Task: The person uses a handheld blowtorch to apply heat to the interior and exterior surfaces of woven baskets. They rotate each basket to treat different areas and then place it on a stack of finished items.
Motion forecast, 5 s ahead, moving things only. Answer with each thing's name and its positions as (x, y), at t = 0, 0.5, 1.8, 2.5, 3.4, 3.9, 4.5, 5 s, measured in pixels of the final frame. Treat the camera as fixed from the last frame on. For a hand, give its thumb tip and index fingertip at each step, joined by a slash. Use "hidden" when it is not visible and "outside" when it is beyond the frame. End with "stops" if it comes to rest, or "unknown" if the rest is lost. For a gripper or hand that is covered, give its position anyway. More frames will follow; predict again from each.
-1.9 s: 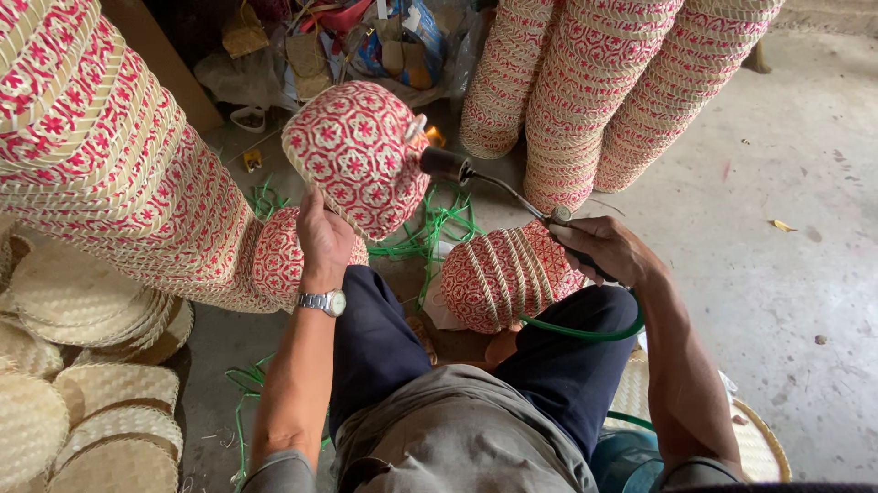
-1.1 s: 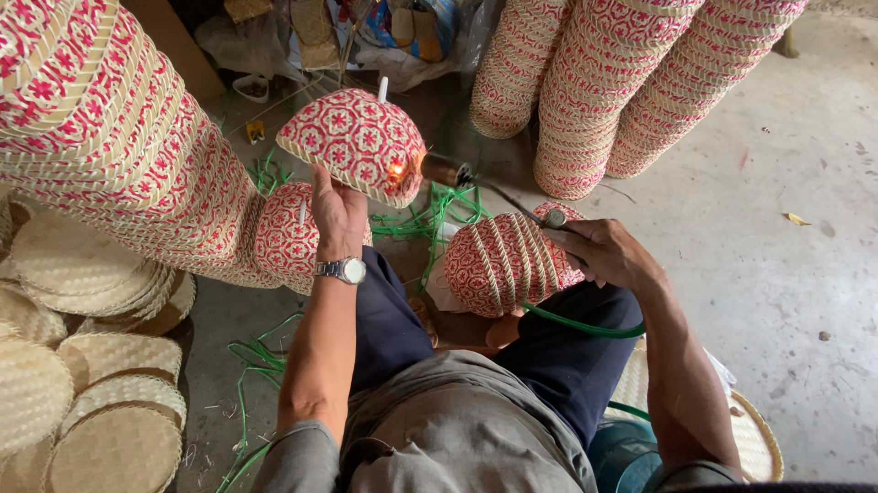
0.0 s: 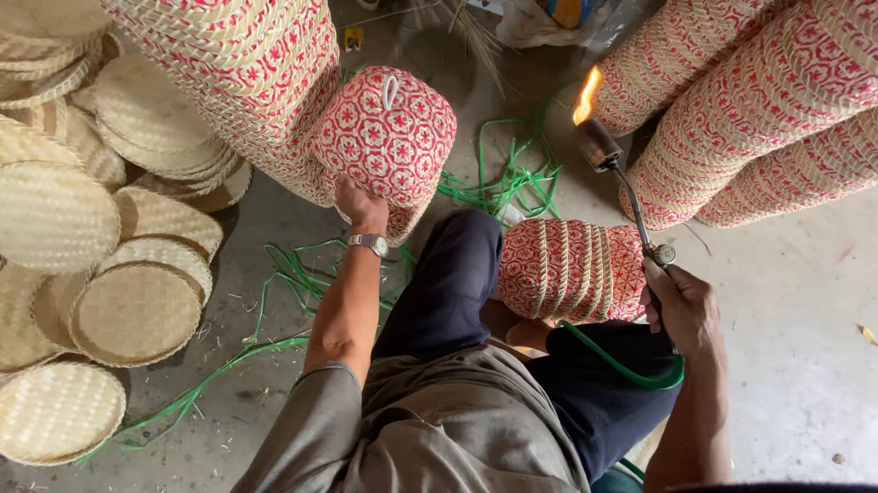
gas blowtorch with green hose: (638, 219) (634, 211) (730, 238) (752, 266) (775, 242) (671, 214) (659, 224) (679, 226)
red-patterned woven basket: (387, 134) (398, 164) stops
red-patterned woven basket: hidden hidden (688, 233) (696, 228) (769, 199) (595, 123) (518, 114) (508, 119)
short nested stack of woven baskets: (569, 271) (569, 271) (575, 248) (573, 251) (556, 267) stops
left hand: (338, 176)/(346, 160) (345, 184)/(321, 195) (548, 283)/(554, 245) (661, 268)/(691, 255) (644, 203)/(634, 194) (520, 61)/(500, 94) (414, 56)/(401, 98) (395, 58)/(402, 68)
right hand: (649, 263)/(641, 292) (645, 257)/(637, 280) (673, 280)/(679, 286) (683, 281)/(681, 282) (724, 265)/(700, 277) (676, 266)/(662, 279) (685, 280)/(680, 304) (696, 279)/(686, 302)

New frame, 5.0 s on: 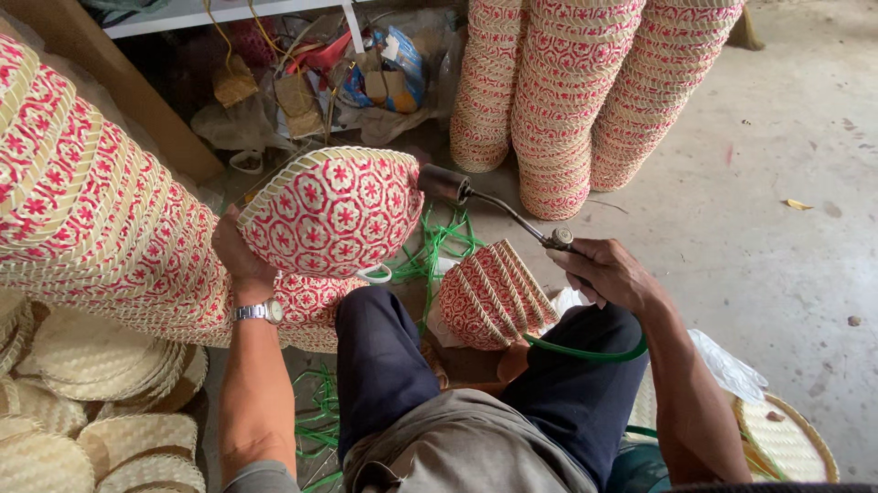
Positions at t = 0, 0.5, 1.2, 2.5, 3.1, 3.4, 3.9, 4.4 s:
gas blowtorch with green hose: (519, 219) (527, 217) (526, 228) (533, 226) (536, 223) (528, 221) (506, 229) (513, 223)
red-patterned woven basket: (333, 210) (331, 195) (328, 151) (353, 164) (362, 211) (368, 213) (417, 212) (392, 174)
left hand: (229, 206)/(240, 211) (251, 220)/(276, 198) (285, 217)/(308, 191) (261, 208)/(286, 192) (263, 192)/(278, 210) (295, 193)/(297, 227) (359, 212)/(360, 213) (381, 218)/(377, 210)
right hand: (555, 254)/(563, 276) (568, 256)/(575, 282) (556, 266)/(563, 289) (564, 264)/(570, 287) (572, 253)/(581, 281) (564, 256)/(571, 279) (541, 256)/(549, 275) (544, 255)/(567, 282)

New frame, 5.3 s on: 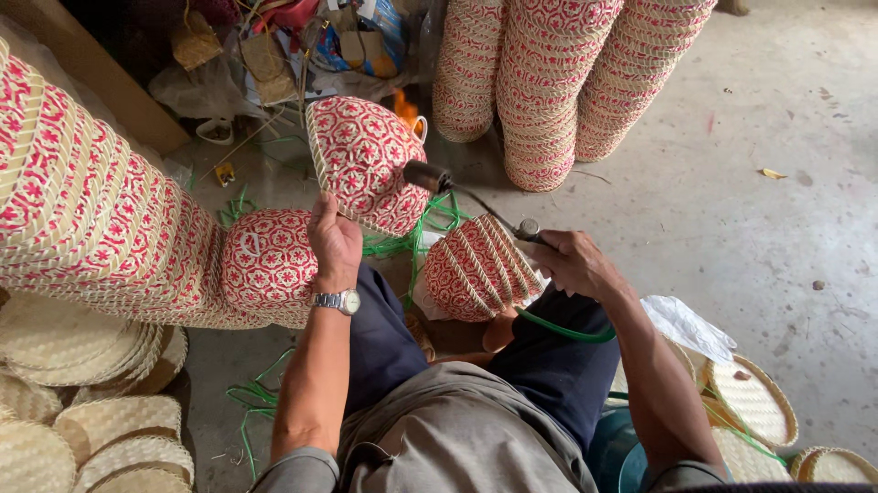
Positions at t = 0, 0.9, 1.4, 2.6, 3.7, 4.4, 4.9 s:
gas blowtorch with green hose: (494, 214) (524, 189) (524, 190) (486, 227) (560, 191) (529, 177) (513, 195)
red-patterned woven basket: (368, 164) (345, 148) (355, 154) (359, 156) (358, 182) (389, 180) (395, 170)
left hand: (324, 194)/(328, 187) (260, 193)/(264, 183) (283, 199)/(293, 179) (310, 195)/(315, 179) (269, 180)/(277, 175) (374, 178)/(373, 164) (405, 193)/(408, 186)
right hand: (524, 245)/(535, 262) (562, 215)/(565, 236) (560, 226)/(574, 255) (523, 251)/(537, 271) (592, 210)/(581, 232) (563, 212)/(575, 239) (551, 230)/(570, 252)

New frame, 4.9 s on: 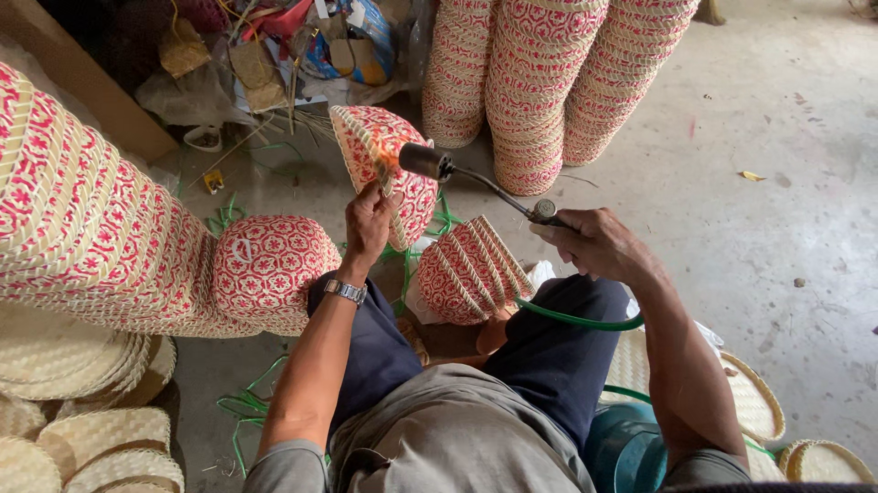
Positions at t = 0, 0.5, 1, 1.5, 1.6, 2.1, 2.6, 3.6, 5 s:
gas blowtorch with green hose: (505, 196) (524, 218) (501, 200) (493, 150) (469, 152) (483, 134) (496, 152) (463, 196) (416, 250)
red-patterned woven basket: (388, 173) (356, 152) (322, 144) (358, 166) (369, 167) (404, 188) (447, 258) (409, 207) (346, 169)
left hand: (399, 195)/(401, 189) (315, 157)/(317, 141) (381, 201)/(380, 197) (405, 239)/(399, 239) (414, 244)/(410, 240) (466, 249)/(472, 235) (398, 226)/(385, 233) (373, 238)/(362, 221) (332, 234)/(304, 225)
right hand: (543, 230)/(561, 251) (558, 245)/(566, 267) (536, 233)/(557, 257) (514, 184)/(536, 216) (490, 188)/(517, 214) (475, 203)/(502, 212) (506, 213)/(526, 212) (480, 236)/(498, 247) (440, 273)/(464, 276)

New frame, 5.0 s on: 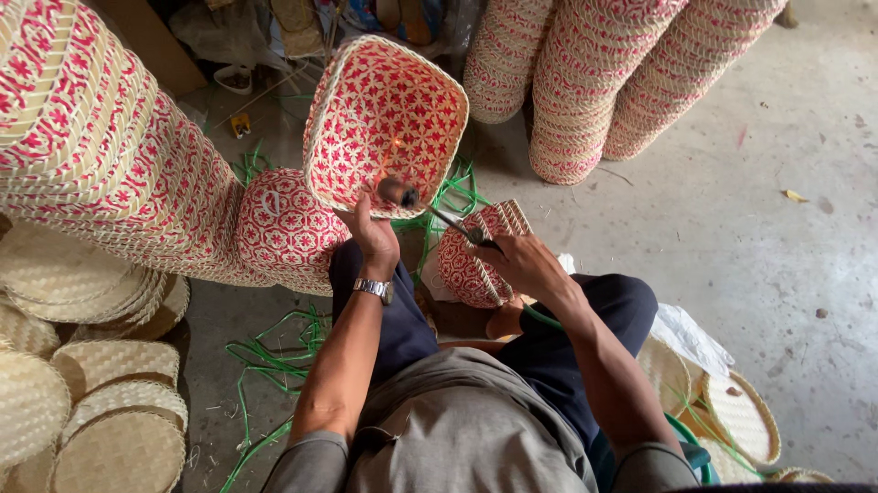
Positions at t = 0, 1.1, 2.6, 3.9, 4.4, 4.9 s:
gas blowtorch with green hose: (450, 223) (494, 187) (529, 156) (488, 174) (461, 193) (471, 179)
red-patterned woven basket: (386, 127) (407, 139) (416, 163) (435, 165) (430, 157) (427, 168)
left hand: (363, 195)/(334, 181) (384, 205)/(362, 191) (359, 156)/(368, 157) (373, 173)/(385, 169) (370, 185)/(377, 181) (373, 193)/(373, 181)
right hand: (472, 251)/(495, 258) (506, 222)/(530, 238) (549, 198)/(563, 228) (506, 215)/(527, 225) (488, 230)/(496, 232) (499, 222)/(516, 233)

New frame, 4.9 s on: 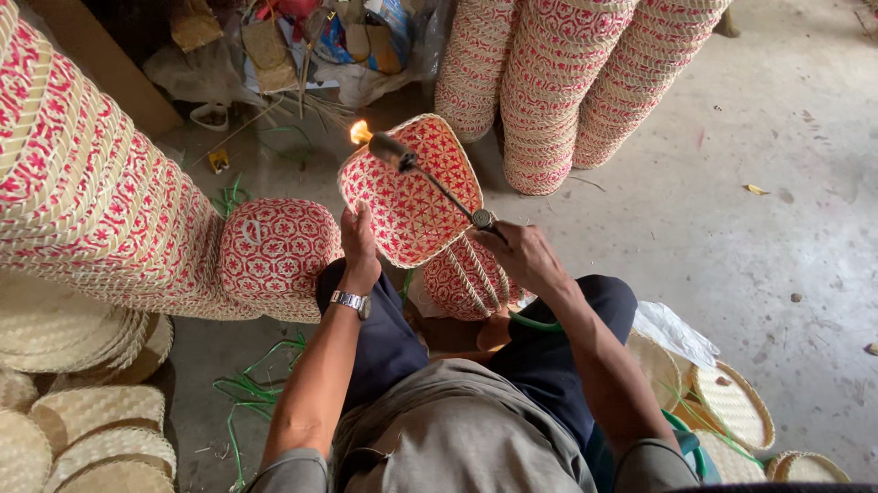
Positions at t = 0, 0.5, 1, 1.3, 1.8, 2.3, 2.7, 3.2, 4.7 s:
gas blowtorch with green hose: (453, 197) (495, 220) (451, 226) (527, 173) (565, 175) (531, 181) (542, 182) (545, 188) (483, 200)
red-patterned woven basket: (410, 189) (395, 168) (405, 168) (348, 147) (280, 227) (270, 237) (271, 225) (268, 223) (263, 216)
left hand: (358, 215)/(358, 203) (369, 218)/(350, 214) (371, 231)/(367, 215) (343, 230)/(336, 226) (234, 262)/(195, 236) (319, 254)/(292, 232) (245, 197)/(242, 200) (249, 210)/(227, 197) (450, 288)/(436, 289)
right hand: (481, 237)/(498, 246) (524, 258)/(535, 275) (480, 258)/(476, 256) (545, 229)/(537, 237) (569, 220)/(562, 235) (539, 222)/(534, 235) (547, 226)/(542, 237) (547, 226)/(542, 238) (498, 227)/(501, 249)

